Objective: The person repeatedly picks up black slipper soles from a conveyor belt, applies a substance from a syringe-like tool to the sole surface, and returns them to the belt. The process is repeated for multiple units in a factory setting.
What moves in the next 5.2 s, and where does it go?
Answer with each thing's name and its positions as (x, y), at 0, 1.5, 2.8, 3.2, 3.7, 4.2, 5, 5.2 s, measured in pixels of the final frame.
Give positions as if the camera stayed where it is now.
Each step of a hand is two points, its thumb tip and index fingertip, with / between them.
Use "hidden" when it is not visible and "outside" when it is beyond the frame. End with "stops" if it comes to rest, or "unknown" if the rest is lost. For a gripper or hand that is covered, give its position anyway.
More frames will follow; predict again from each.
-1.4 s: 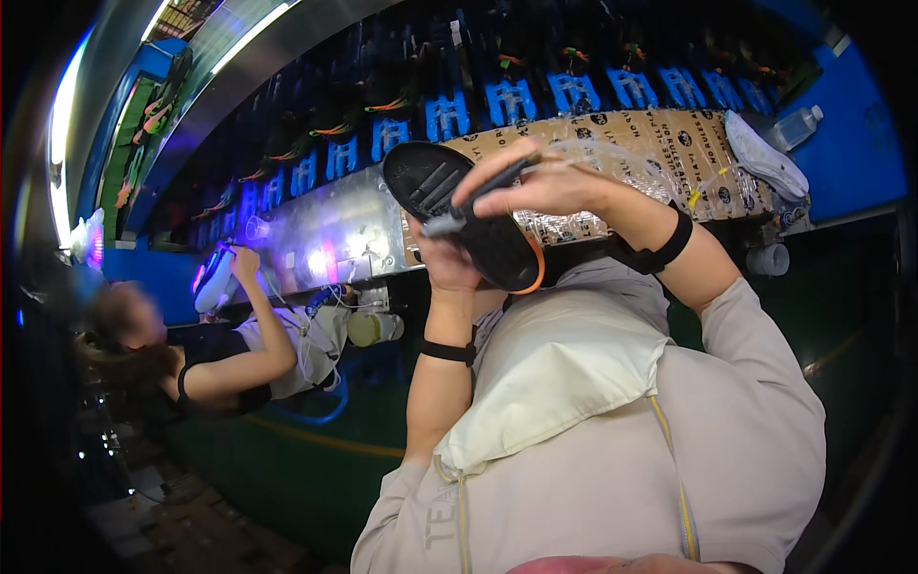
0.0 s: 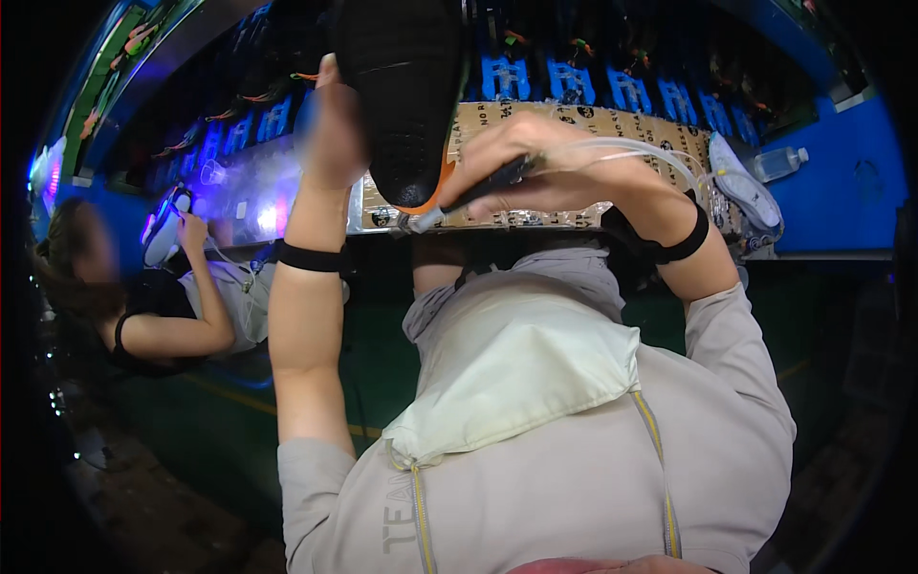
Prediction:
black sole with orange and green trim: (402, 86) (443, 187) (399, 169) (380, 153) (331, 144) (315, 120) (447, 119) (447, 120)
black glue brush with clear tube: (480, 188) (475, 109) (429, 130) (430, 174) (430, 192) (473, 237) (498, 232) (497, 227)
left hand: (313, 58)/(390, 36) (406, 202)/(459, 181) (369, 186)/(407, 143) (357, 184)/(413, 138) (306, 187)/(363, 122) (267, 173)/(369, 97) (394, 89)/(433, 90) (396, 88)/(436, 93)
right hand: (469, 205)/(442, 189) (458, 117)/(457, 110) (413, 162)/(397, 143) (418, 197)/(399, 177) (433, 240)/(412, 225) (469, 254)/(438, 244) (493, 241)/(461, 229) (490, 237)/(459, 226)

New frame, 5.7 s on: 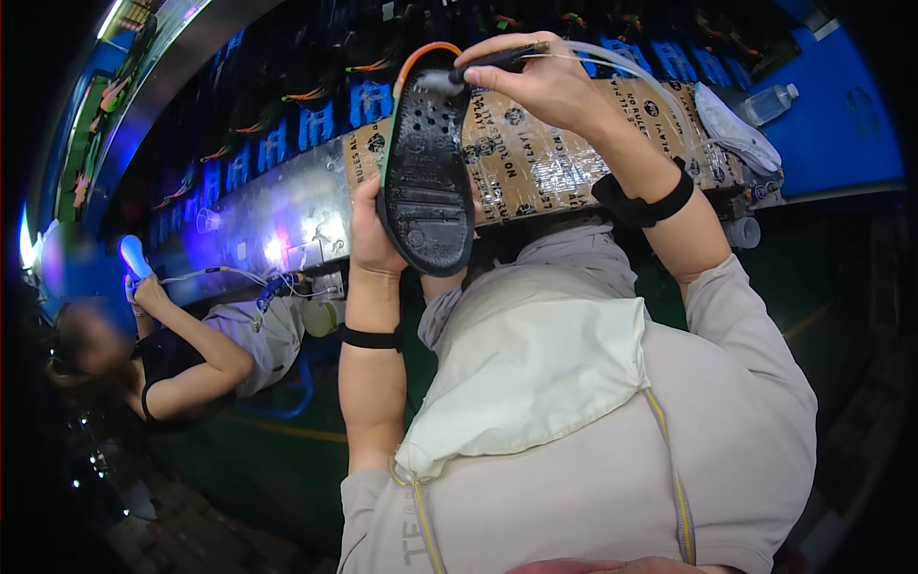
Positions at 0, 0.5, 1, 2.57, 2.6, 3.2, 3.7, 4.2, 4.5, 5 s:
black sole with orange and green trim: (427, 165) (408, 164) (396, 155) outside stops
black glue brush with clear tube: (491, 62) (476, 155) (488, 132) (529, 155) (530, 154) (525, 157) (525, 155) (518, 146) (516, 144) (502, 89)
black sole with orange and lime-green end: hidden hidden hidden (130, 62) (127, 64) hidden outside stops
left hand: (377, 168)/(446, 151) (360, 182)/(409, 149) (365, 191)/(388, 151) (127, 104)/(112, 118) (126, 104)/(112, 119) outside/(126, 16) outside/(188, 2) (391, 367)/(383, 365) (491, 421)/(468, 421) (480, 397)/(470, 390)
right hand: (468, 84)/(460, 71) (465, 185)/(447, 172) (477, 142)/(470, 138) (526, 162)/(521, 141) (527, 163)/(521, 142) (526, 167)/(519, 146) (520, 163)/(513, 143) (515, 153)/(506, 137) (514, 150)/(504, 135) (497, 89)/(490, 77)

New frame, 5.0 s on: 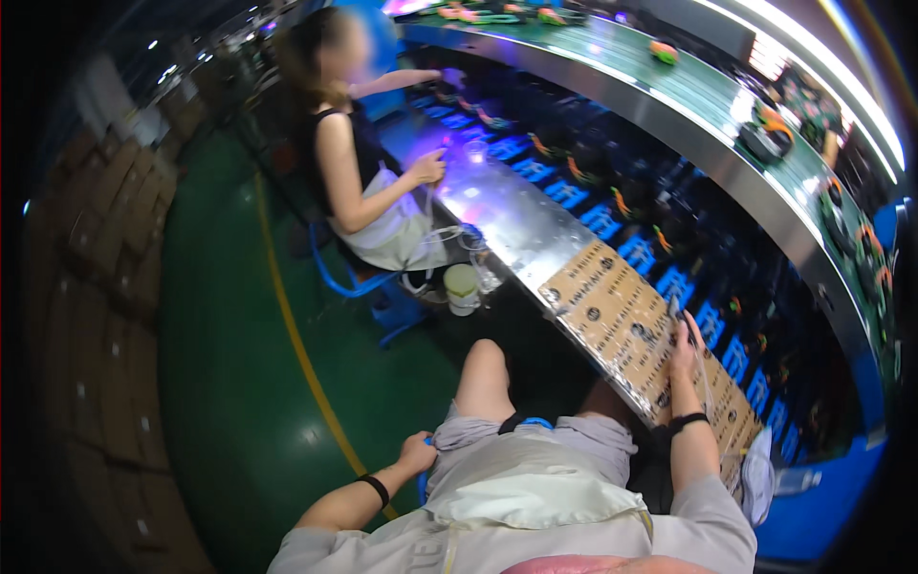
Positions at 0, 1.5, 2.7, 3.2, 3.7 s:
left hand: (433, 446)/(431, 435) (445, 441)/(445, 429) (432, 403)/(429, 398) unknown

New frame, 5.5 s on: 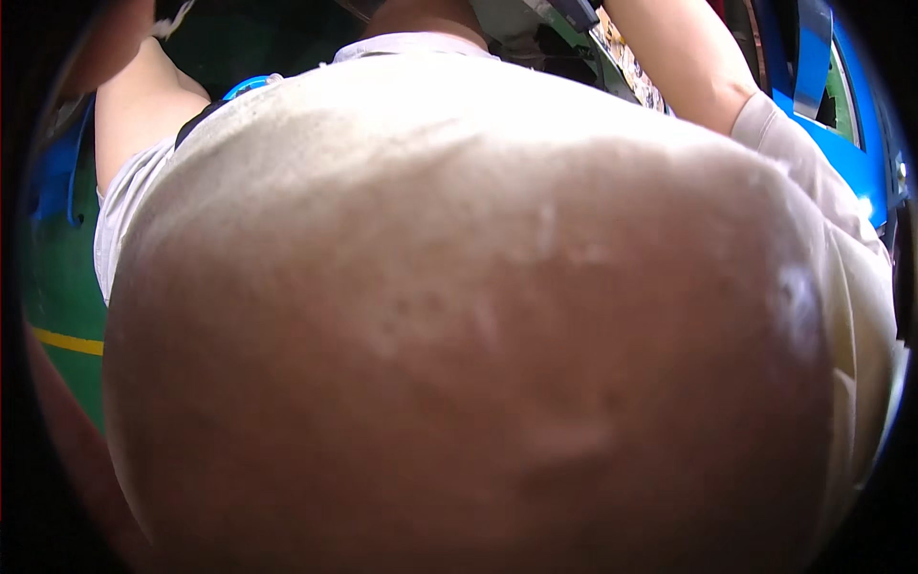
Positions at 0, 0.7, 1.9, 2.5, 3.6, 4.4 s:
left hand: (594, 452)/(623, 353) (555, 488)/(584, 397) (582, 474)/(610, 389) (571, 458)/(595, 374) (520, 422)/(537, 342) (543, 446)/(561, 374)

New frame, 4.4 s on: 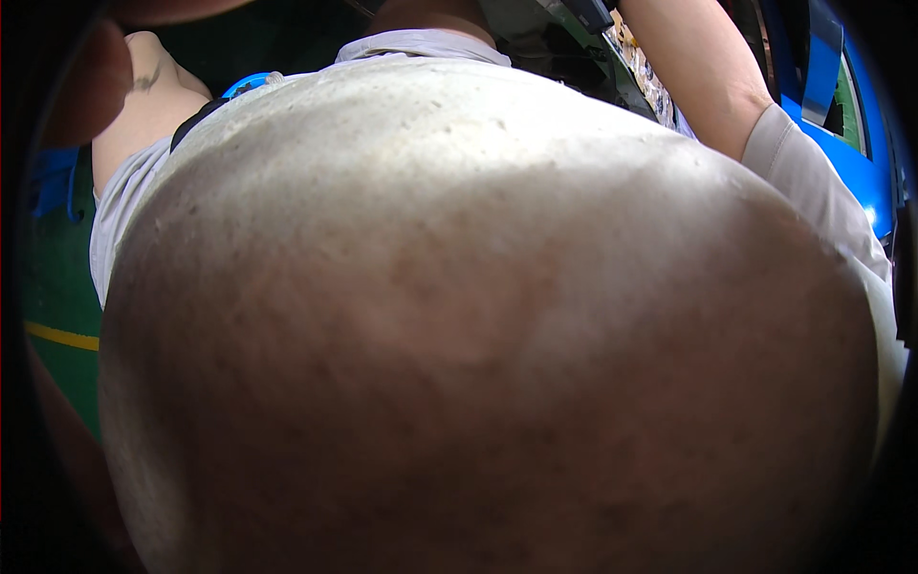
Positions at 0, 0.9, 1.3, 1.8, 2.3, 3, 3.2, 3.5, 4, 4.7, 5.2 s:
left hand: (594, 426)/(614, 357) (648, 515)/(716, 412) unknown

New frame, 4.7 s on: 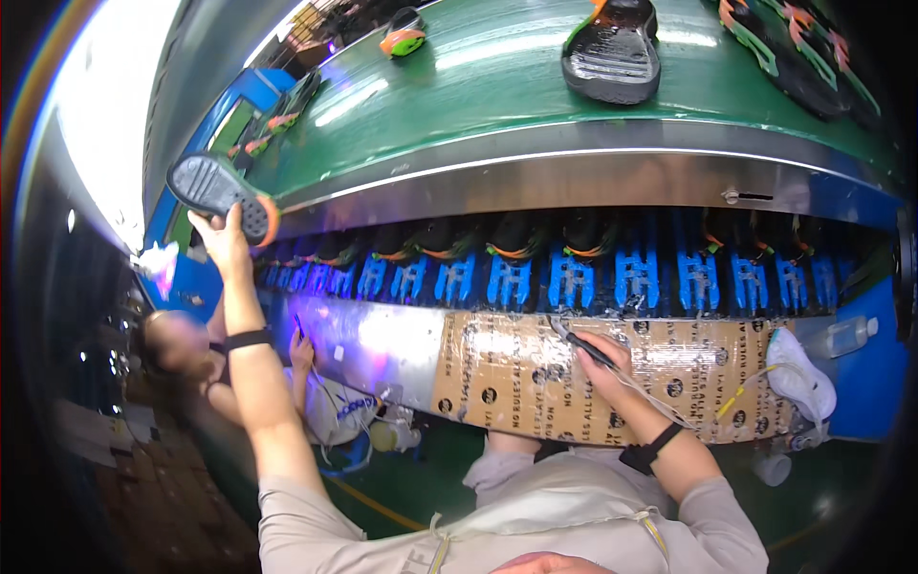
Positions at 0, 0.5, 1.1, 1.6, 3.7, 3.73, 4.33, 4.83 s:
black glue brush with clear tube: (585, 346) (615, 372) (542, 390) (546, 445) (479, 467) (479, 470) (476, 443) (507, 412)
black sole with orange and green trim: (222, 198) (474, 393) (530, 413) (500, 395) (401, 366) (406, 368) (490, 363) (409, 324)
left hand: (236, 206)/(196, 206) (446, 387)/(482, 355) (478, 387)/(531, 371) (451, 374)/(503, 364) (327, 359)/(412, 313) (329, 357)/(412, 310) (483, 314)/(512, 344) (352, 311)/(398, 287)
right hand: (578, 352)/(579, 334) (602, 374)/(598, 362) (527, 391)/(523, 379) (538, 455)/(534, 440) (477, 475)/(455, 463) (477, 472)/(455, 458) (474, 451)/(450, 435) (505, 420)/(492, 403)

